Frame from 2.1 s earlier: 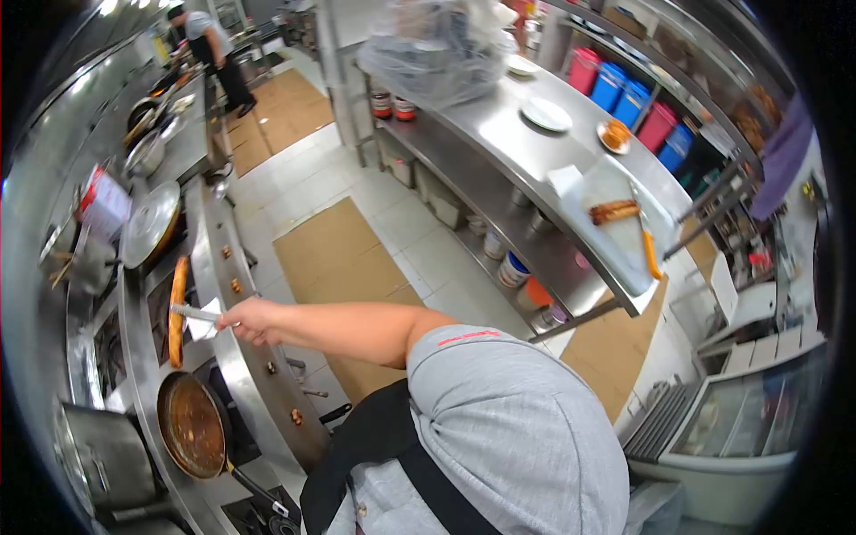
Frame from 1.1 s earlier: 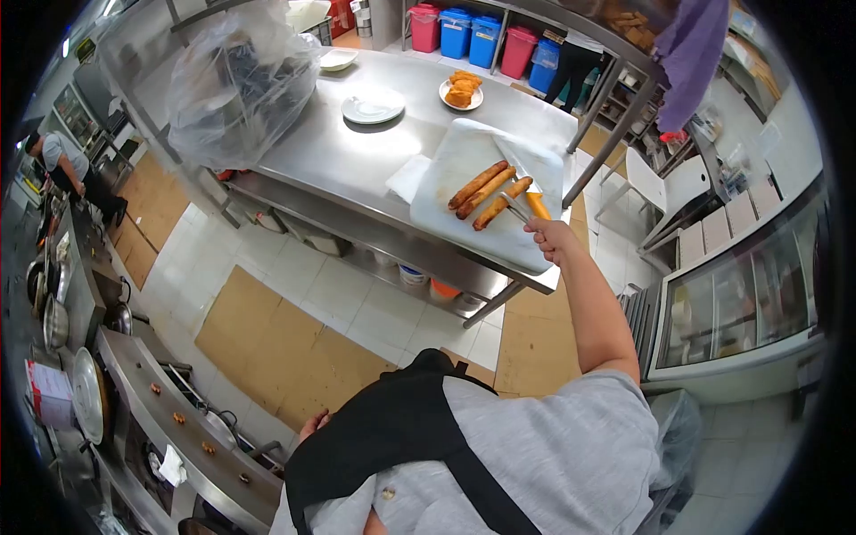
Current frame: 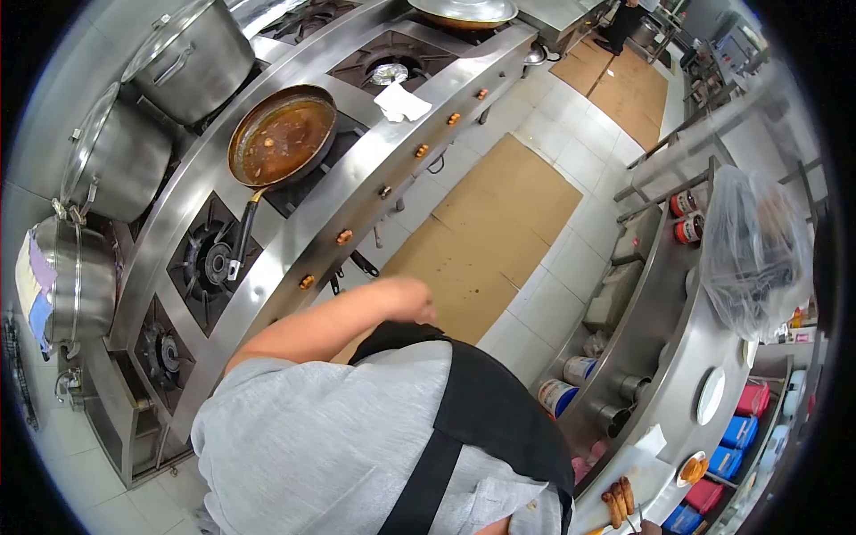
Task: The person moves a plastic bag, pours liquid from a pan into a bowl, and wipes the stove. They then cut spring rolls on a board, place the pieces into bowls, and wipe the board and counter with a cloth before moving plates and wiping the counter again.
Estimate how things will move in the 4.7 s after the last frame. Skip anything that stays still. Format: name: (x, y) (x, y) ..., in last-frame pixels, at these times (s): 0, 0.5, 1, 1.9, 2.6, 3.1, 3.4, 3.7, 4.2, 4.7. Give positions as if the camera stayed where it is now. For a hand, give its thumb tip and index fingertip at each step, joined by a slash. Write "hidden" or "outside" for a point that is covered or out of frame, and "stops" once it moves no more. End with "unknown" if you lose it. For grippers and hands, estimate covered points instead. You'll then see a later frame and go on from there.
metal tongs: (635, 519) (699, 286) (672, 268) (685, 236) (781, 228) (806, 233) (808, 231) hidden hidden hidden
large clear plastic bag: (756, 251) (756, 251) (756, 251) (761, 249) (808, 256) (812, 272) hidden (818, 247) (817, 243) (783, 229)
left hand: (430, 315)/(424, 308) (402, 184)/(393, 198) (555, 186)/(570, 168) (747, 205)/(748, 216) unknown
right hand: (645, 483)/(636, 490) (698, 311)/(692, 332) (669, 281)/(666, 290) (680, 250)/(684, 249) (773, 233)/(778, 241) (807, 242)/(807, 249) (807, 242)/(810, 244) (805, 235)/(806, 239) (807, 238)/(808, 240) (798, 258)/(803, 258)

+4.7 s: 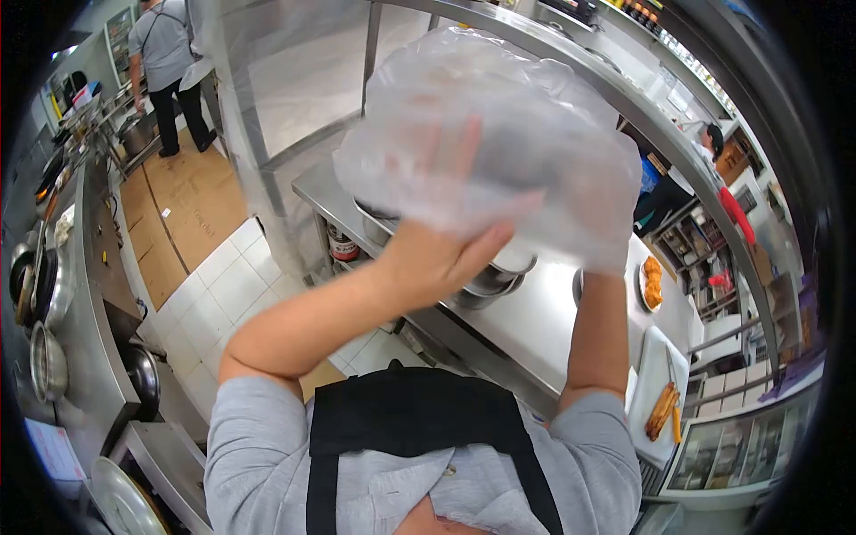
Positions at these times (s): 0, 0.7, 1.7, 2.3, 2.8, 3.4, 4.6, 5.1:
large clear plastic bag: (488, 147) (484, 211) (504, 186) (495, 184) (498, 179) (527, 188) (503, 178) (512, 187)
left hand: (503, 223)/(522, 191) (380, 332)/(386, 334) (337, 260)/(344, 261) (345, 246)/(351, 251) (341, 250)/(345, 253) (337, 258)/(350, 260) (309, 249)/(318, 250) (313, 253)/(326, 250)
right hand: (578, 171)/(583, 152) (553, 316)/(551, 311) (558, 210)/(560, 208) (548, 209)/(543, 204) (550, 192)/(546, 190) (568, 197)/(559, 196) (539, 184)/(531, 183) (551, 168)/(541, 165)

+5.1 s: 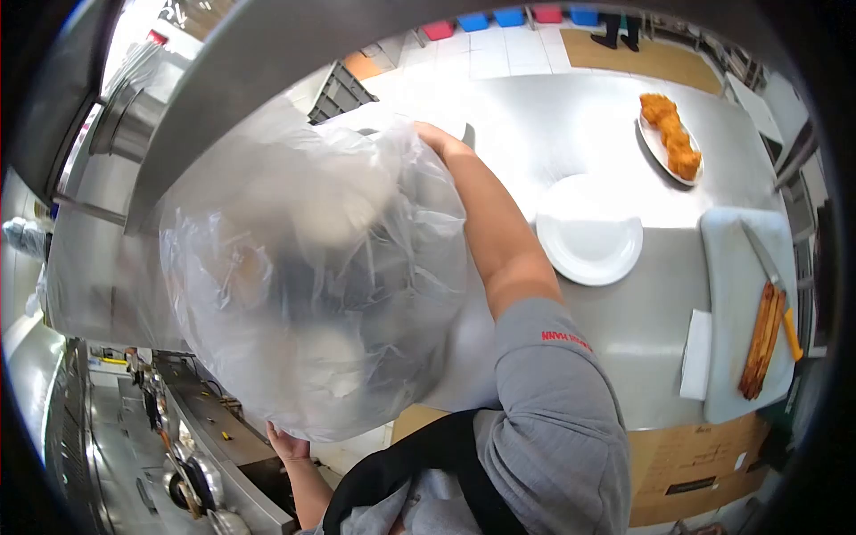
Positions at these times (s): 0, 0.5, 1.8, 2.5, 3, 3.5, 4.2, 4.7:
large clear plastic bag: (314, 274) (329, 287) (329, 278) (334, 274) (353, 274) (311, 300) (291, 317) (309, 294)
left hand: (267, 421)/(281, 403) (281, 420)/(293, 403) (305, 400)/(317, 390) (314, 391)/(323, 378) (334, 411)/(329, 403) (386, 416)/(388, 401) (341, 448)/(333, 437) (368, 388)/(357, 369)
right hand: (393, 136)/(386, 141) (409, 139)/(399, 144) (407, 171)/(404, 165) (437, 247)/(434, 231) (432, 408)/(425, 392) (378, 422)/(367, 406) (366, 386)/(363, 387) (367, 384)/(362, 377)

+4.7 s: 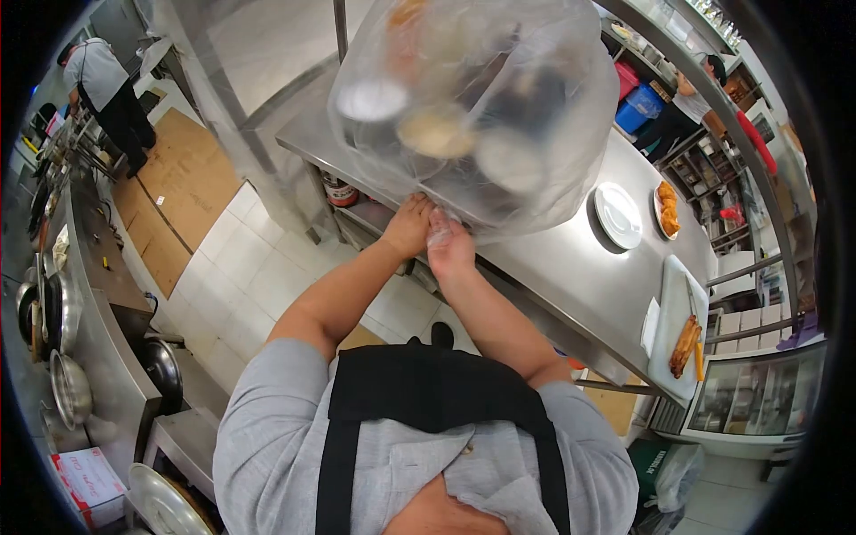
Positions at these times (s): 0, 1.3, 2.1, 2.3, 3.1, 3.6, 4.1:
large clear plastic bag: (471, 114) (470, 94) (487, 84) (473, 82) hidden hidden hidden
left hand: (434, 227)/(435, 204) (402, 201)/(409, 189) (440, 196)/(436, 183) (438, 196)/(432, 183) (385, 466)/(379, 456) outside outside
right hand: (449, 218)/(446, 210) (408, 211)/(413, 193) (401, 239)/(398, 209) (405, 232)/(403, 199) (370, 352)/(351, 349) (336, 534)/(334, 534) outside

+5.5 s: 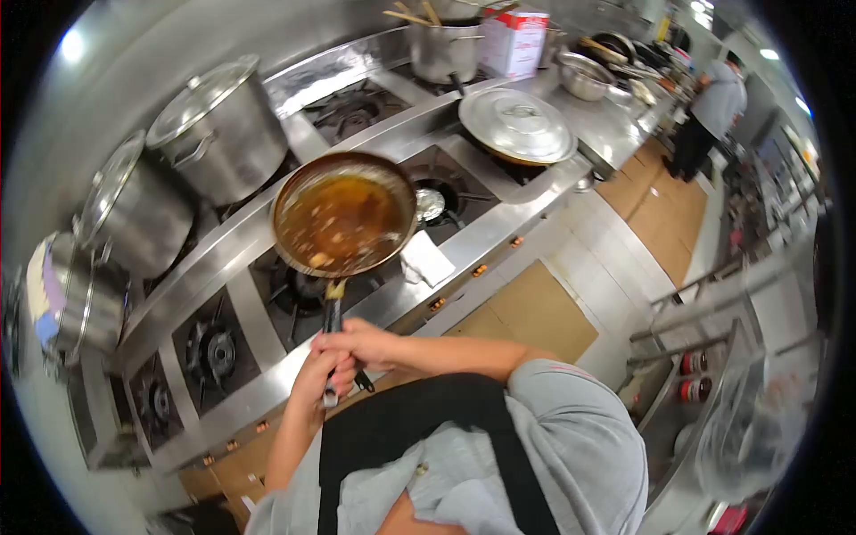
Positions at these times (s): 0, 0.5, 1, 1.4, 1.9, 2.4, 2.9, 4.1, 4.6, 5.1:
black-handled frying pan: (345, 214) (551, 135) (627, 115) (636, 86) (632, 67) (625, 63) (624, 57) (602, 45) stops
left hand: (345, 353)/(339, 360) (566, 227)/(562, 235) (632, 147)/(628, 153) (638, 106)/(633, 109) (637, 83)/(635, 85) stops
right hand: (321, 341)/(319, 351) (553, 211)/(545, 225) (620, 140)/(613, 147) (628, 99)/(624, 106) (629, 78)/(628, 83) stops

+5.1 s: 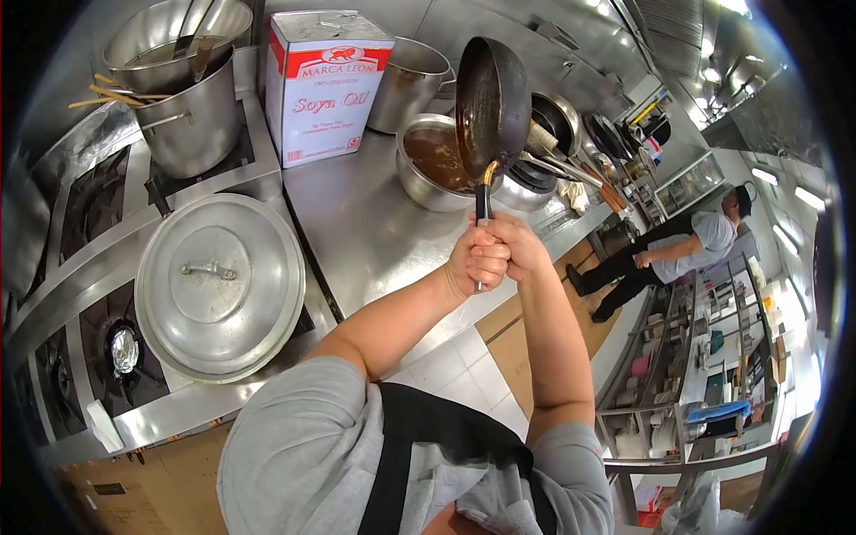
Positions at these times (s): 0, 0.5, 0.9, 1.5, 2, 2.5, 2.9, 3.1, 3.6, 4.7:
black-handled frying pan: (492, 110) (511, 130) (512, 128) (510, 125) (591, 164) (610, 205) (569, 199) (557, 195) (542, 197) (517, 222)
left hand: (489, 237)/(481, 240) (474, 240)/(472, 241) (477, 239)/(474, 239) (485, 240)/(475, 245) (530, 276)/(511, 278) (534, 280)/(520, 282) (525, 270)/(517, 275) (524, 271)/(516, 277) (524, 260)/(523, 277) (392, 408)/(399, 410)
right hand: (485, 220)/(475, 219) (472, 223)/(473, 232) (474, 222)/(470, 227) (480, 221)/(471, 222) (529, 250)/(508, 234) (542, 263)/(528, 262) (520, 259)/(517, 270) (520, 260)/(519, 272) (521, 262)/(521, 274) (400, 363)/(397, 372)

